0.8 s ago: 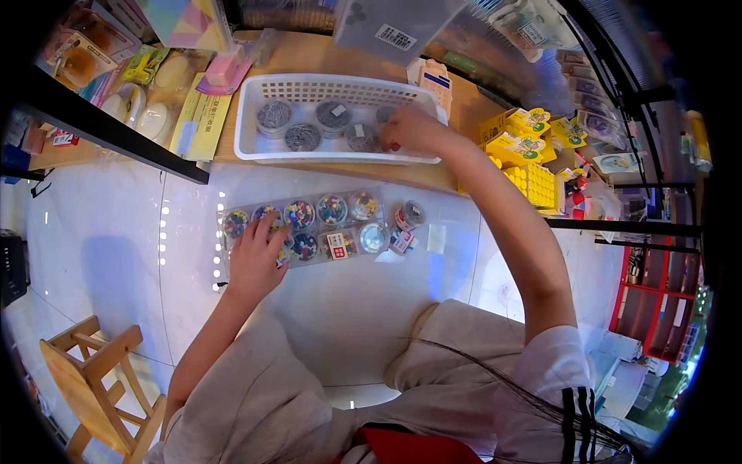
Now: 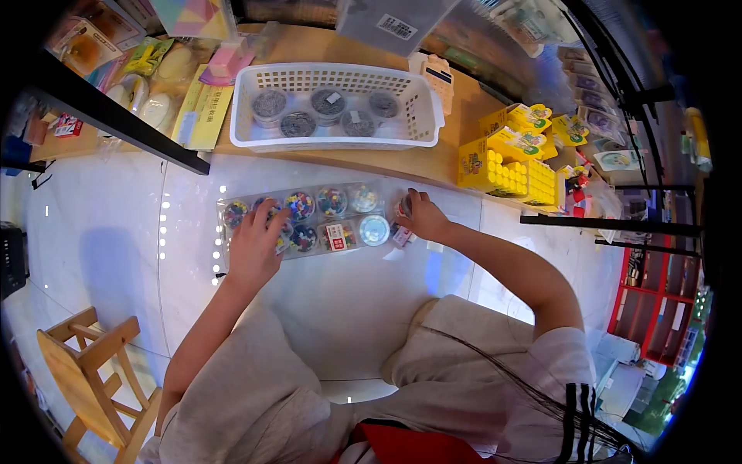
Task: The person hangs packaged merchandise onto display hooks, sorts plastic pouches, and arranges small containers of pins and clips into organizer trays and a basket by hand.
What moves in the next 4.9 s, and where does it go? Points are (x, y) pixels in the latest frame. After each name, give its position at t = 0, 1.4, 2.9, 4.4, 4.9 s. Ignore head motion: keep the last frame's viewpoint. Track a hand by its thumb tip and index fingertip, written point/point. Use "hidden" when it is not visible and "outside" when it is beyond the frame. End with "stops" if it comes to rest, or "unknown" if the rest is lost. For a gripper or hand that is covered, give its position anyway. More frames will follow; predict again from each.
round tub of metal paper clips: (405, 208) (262, 93) stops
clear square pin box with red-and-white label: (337, 237) (337, 237) (395, 128) stops
clear square box of multicolored push pins: hidden hidden (276, 233) (268, 222) (278, 218)
small clear fastener box with red label: hidden hidden hidden (246, 221) (242, 237)
left hand: (275, 248)/(285, 216) (274, 250)/(282, 217) (280, 249)/(275, 208) (266, 223)/(258, 201) (250, 215)/(256, 198)
right hand: (402, 218)/(412, 198) (266, 105)/(273, 75) (408, 136)/(398, 121) (411, 117)/(406, 108) (297, 211)/(299, 185)

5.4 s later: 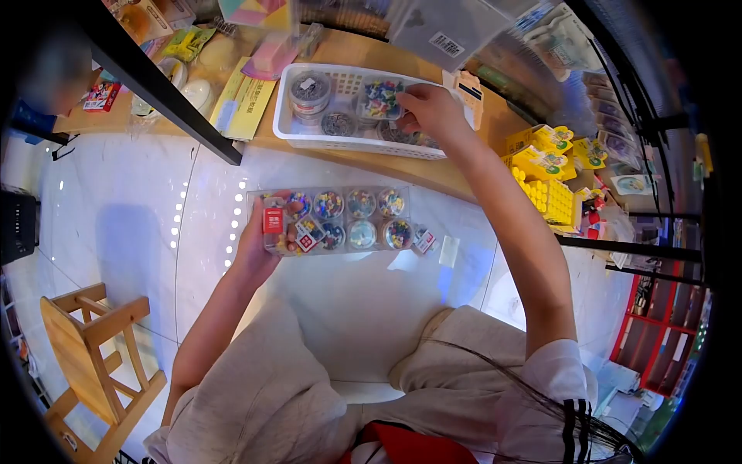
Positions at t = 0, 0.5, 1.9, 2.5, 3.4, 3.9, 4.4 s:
clear square box of multicolored push pins: (380, 100) (355, 102) (349, 101) stops
small clear fastener box with red label: (274, 223) (287, 217) (382, 117) (438, 122) (433, 120) (430, 119) (429, 116)
left hand: (259, 197)/(288, 193) (272, 204)/(289, 194) (303, 254)/(303, 218) (300, 249)/(301, 212) (302, 251)/(306, 214) (302, 252)/(305, 214) (300, 253)/(302, 225)
right hand: (397, 100)/(398, 102) (362, 117)/(363, 92) (399, 130)/(392, 106) (453, 122)/(448, 106) (442, 117)/(444, 107) (441, 134)/(425, 107) (433, 132)/(436, 92)

